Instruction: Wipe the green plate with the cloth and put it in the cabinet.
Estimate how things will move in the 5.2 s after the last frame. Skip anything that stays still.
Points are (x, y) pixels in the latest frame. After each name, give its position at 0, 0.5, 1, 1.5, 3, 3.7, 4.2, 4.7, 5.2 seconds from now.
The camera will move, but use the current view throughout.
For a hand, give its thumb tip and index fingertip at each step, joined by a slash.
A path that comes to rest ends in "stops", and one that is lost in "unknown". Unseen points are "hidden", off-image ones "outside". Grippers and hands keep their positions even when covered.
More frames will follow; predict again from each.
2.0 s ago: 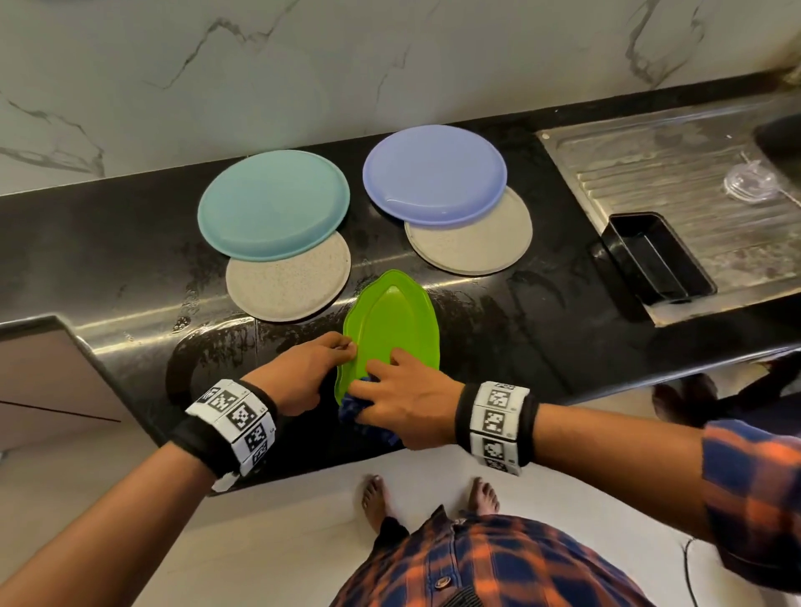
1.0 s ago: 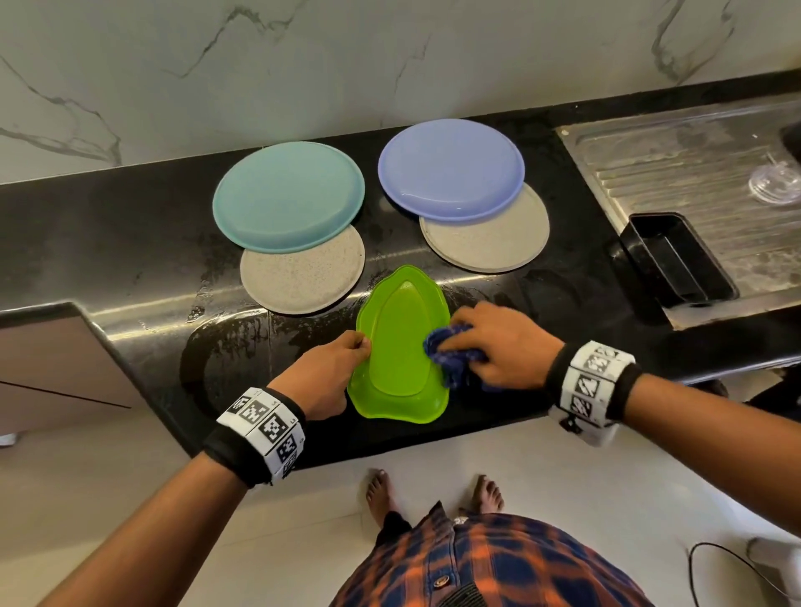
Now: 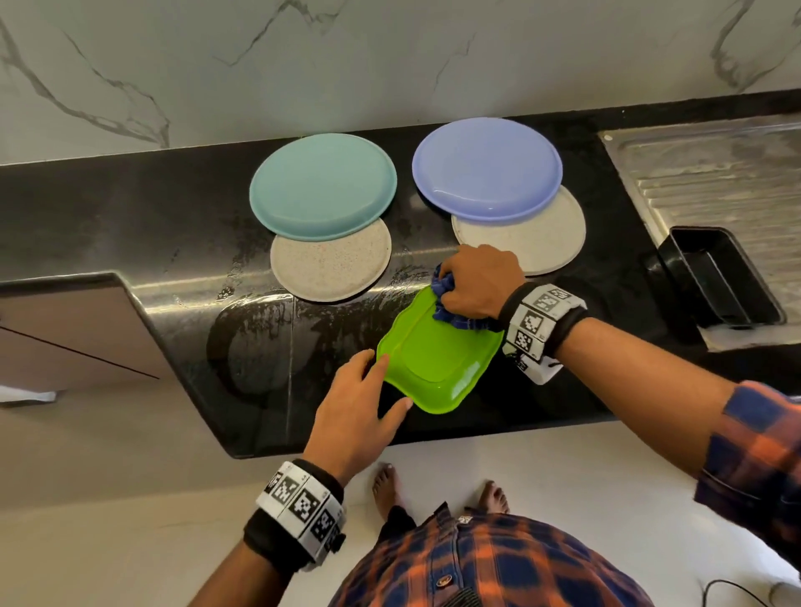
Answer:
blue checked cloth: (456, 304) (442, 319) (459, 298) (427, 330) (479, 365) (400, 351) (485, 347) (501, 314) (503, 373)
left hand: (409, 398)/(387, 351) (435, 414)/(392, 369) (432, 419)/(389, 381) (433, 421)/(387, 382) (434, 417)/(397, 371) (435, 416)/(399, 381) (437, 416)/(397, 367) (431, 439)/(389, 394) (450, 430)/(411, 370)
right hand: (449, 296)/(459, 292) (433, 312)/(431, 304) (448, 292)/(451, 288) (426, 322)/(413, 311) (483, 380)/(479, 348) (407, 355)/(386, 348) (491, 364)/(482, 338) (498, 312)/(498, 289) (504, 366)/(494, 336)

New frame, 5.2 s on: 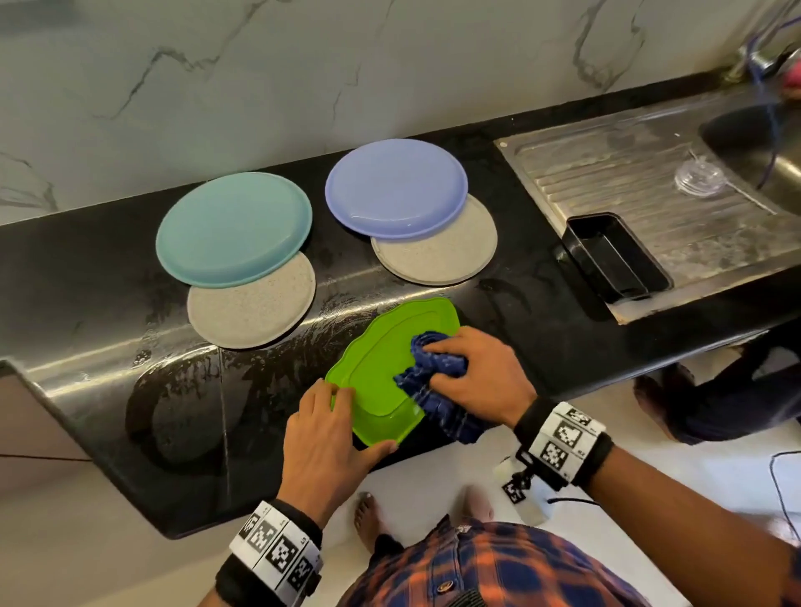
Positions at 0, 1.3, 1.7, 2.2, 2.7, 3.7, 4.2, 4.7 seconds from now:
green leaf-shaped plate: (390, 367) (366, 363) (361, 362) (367, 357) (365, 360) (367, 362) (364, 362) (360, 362)
blue checked cloth: (437, 384) (445, 339) (409, 338) (336, 402) (344, 363) (391, 300) (374, 393) (330, 373)
left hand: (397, 452)/(351, 399) (327, 407)/(337, 401) (350, 419)/(297, 373) (376, 441)/(295, 364) (377, 443)/(296, 364) (378, 441)/(296, 365) (371, 446)/(301, 365) (299, 418)/(313, 411)
right hand: (434, 378)/(424, 349) (443, 334)/(428, 303) (401, 332)/(392, 305) (345, 412)/(330, 387) (361, 374)/(346, 357) (400, 300)/(392, 285) (385, 393)/(381, 383) (336, 376)/(320, 353)

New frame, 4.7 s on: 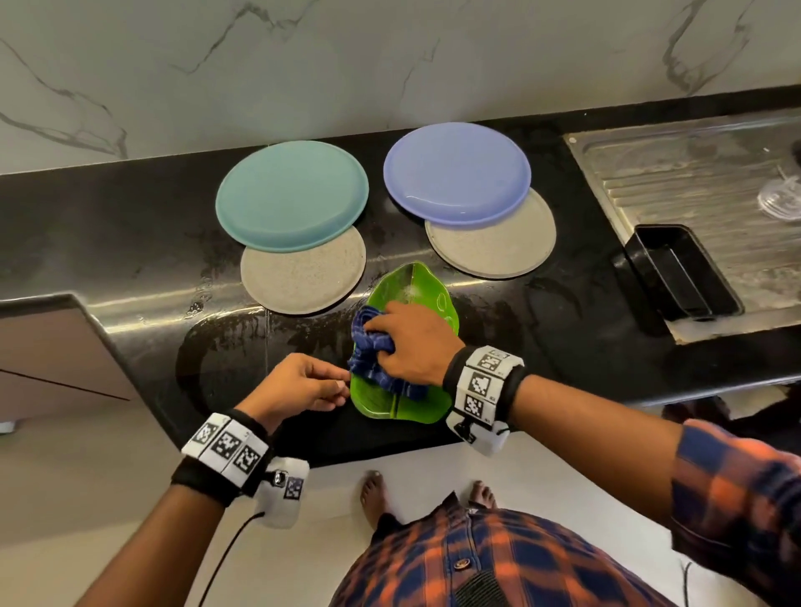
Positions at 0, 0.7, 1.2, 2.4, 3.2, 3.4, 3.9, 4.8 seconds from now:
blue checked cloth: (374, 350) (391, 395) (368, 408) (467, 379) (454, 376) (435, 304) (406, 321) (377, 351)
left hand: (339, 390)/(353, 385) (389, 337)/(425, 306) (390, 340)/(424, 309) (398, 348)/(411, 310) (398, 425)/(394, 392) (403, 409)/(401, 383) (405, 409)/(401, 382) (359, 415)/(355, 374)
right hand: (380, 354)/(366, 329) (415, 406)/(387, 391) (383, 415)/(358, 397) (458, 377)/(451, 352) (448, 376)/(439, 355) (441, 307)/(433, 299) (423, 332)/(406, 315) (378, 350)/(365, 329)

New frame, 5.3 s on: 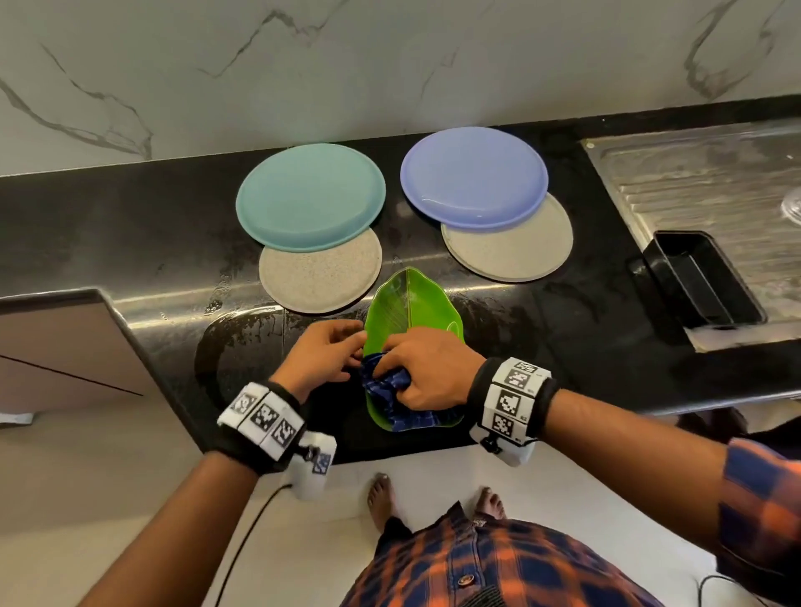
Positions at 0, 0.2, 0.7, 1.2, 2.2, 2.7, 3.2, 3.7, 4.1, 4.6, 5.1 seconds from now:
green leaf-shaped plate: (413, 349) (414, 351) (411, 355) (414, 357) (417, 355) (414, 356) (411, 358) (408, 360) (408, 360) (411, 358) (434, 333)
blue checked cloth: (393, 394) (399, 402) (450, 421) (444, 369) (432, 308) (479, 386) (743, 248) (695, 281) (698, 283) (676, 288) (718, 280)
black rectangular container: (703, 280) (703, 280) (703, 280) (703, 280) (703, 280) (703, 280) (703, 280) (703, 280) (700, 271) (679, 274) (723, 272)
left hand: (364, 332)/(367, 322) (392, 335)/(379, 304) (388, 362)/(378, 307) (389, 362)/(377, 308) (388, 360)/(372, 313) (390, 359)/(375, 308) (390, 361)/(371, 325) (389, 361)/(370, 333) (390, 360)/(371, 330) (390, 356)/(375, 330) (401, 314)/(398, 289)
right hand: (401, 392)/(374, 375) (408, 404)/(378, 386) (463, 415)/(429, 417) (454, 367)/(427, 363) (435, 304)/(436, 299) (472, 379)/(457, 366) (730, 242)/(737, 219) (681, 277)/(684, 256) (687, 282)/(672, 257) (654, 281)/(646, 253) (561, 346)/(511, 312)

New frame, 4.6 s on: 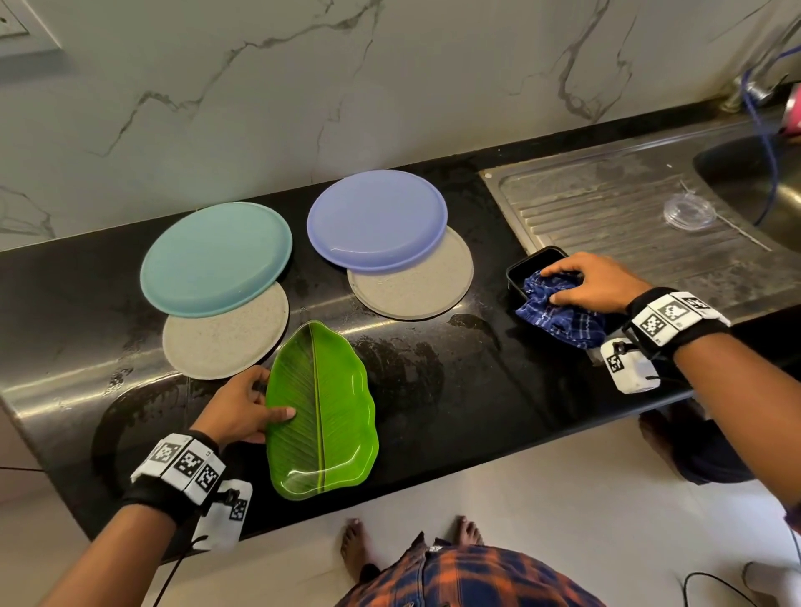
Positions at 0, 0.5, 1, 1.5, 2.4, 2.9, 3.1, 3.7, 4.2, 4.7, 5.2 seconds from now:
green leaf-shaped plate: (320, 412) (326, 387) (216, 258) hidden hidden hidden hidden outside outside outside outside
left hand: (295, 413)/(282, 387) (286, 375)/(285, 349) (122, 213)/(169, 191) unknown
right hand: (545, 303)/(536, 277) (441, 387)/(384, 363) (303, 246)/(281, 243) unknown

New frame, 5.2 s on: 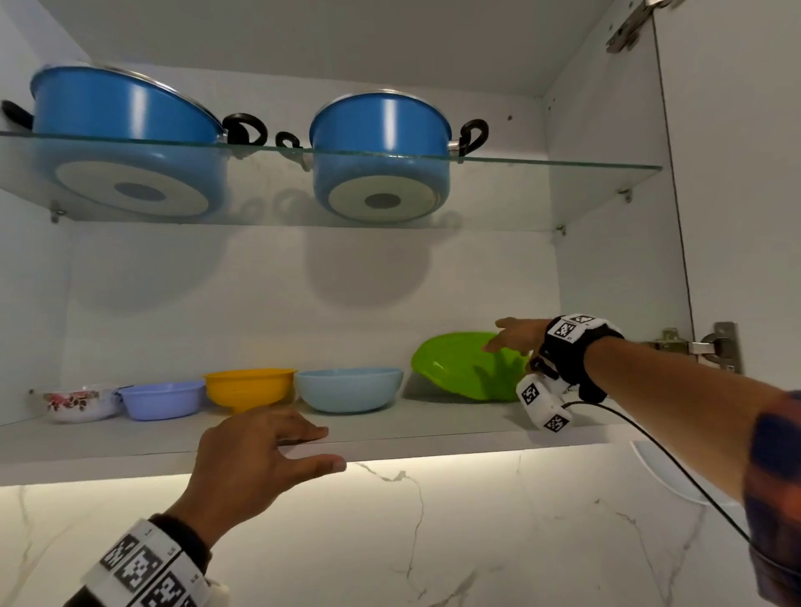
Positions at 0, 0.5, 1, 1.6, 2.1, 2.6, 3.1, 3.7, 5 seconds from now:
green leaf-shaped plate: (473, 367) (499, 393) (511, 392) (479, 357) (436, 328) (419, 332) (415, 331) (418, 328) (422, 335)
left hand: (348, 461)/(331, 442) (344, 456)/(328, 440) (341, 448)/(330, 436) (341, 452)/(330, 436) (340, 454)/(333, 434) (346, 454)/(342, 413) (343, 452)/(342, 416) (344, 444)/(339, 429) (342, 449)/(337, 433)
right hand: (482, 346)/(503, 325) (490, 386)/(501, 363) (526, 375)/(551, 361) (510, 354)/(522, 338) (456, 295)/(439, 272) (430, 286)/(411, 268) (420, 291)/(405, 264) (425, 295)/(426, 268) (425, 282)/(441, 267)

